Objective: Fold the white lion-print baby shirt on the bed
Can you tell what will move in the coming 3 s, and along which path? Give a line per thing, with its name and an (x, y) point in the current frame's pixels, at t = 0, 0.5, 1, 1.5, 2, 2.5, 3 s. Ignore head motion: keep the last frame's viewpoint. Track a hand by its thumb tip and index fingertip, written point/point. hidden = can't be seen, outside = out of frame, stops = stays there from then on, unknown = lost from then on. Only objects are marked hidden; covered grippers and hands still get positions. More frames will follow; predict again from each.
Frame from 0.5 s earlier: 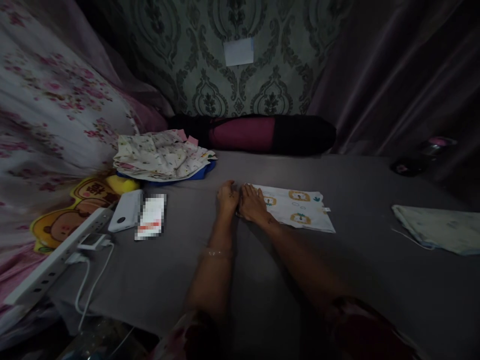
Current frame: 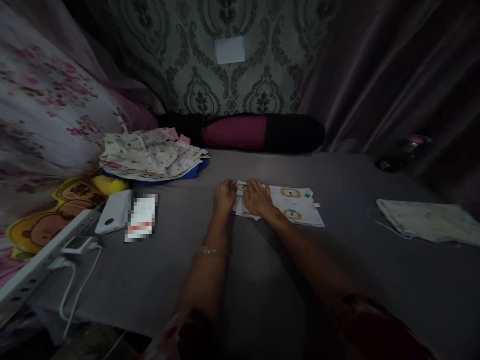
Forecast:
right hand: (246, 191)/(247, 182) (245, 195)/(246, 186) (259, 195)/(261, 187) (259, 196)/(261, 187) (273, 198)/(275, 189) (279, 196)/(280, 188) (286, 198)/(287, 191)

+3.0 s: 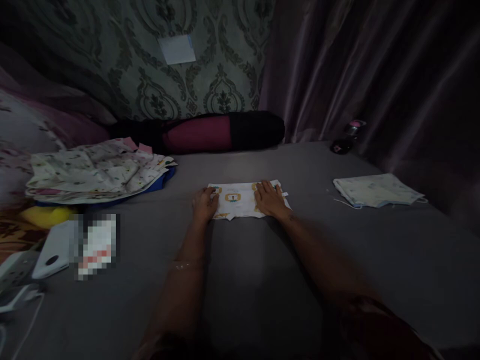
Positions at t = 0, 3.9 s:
white lion-print baby shirt: (247, 199) (380, 180)
left hand: (216, 195)/(215, 190) (343, 178)/(337, 181)
right hand: (256, 192)/(257, 184) (420, 150)/(403, 161)

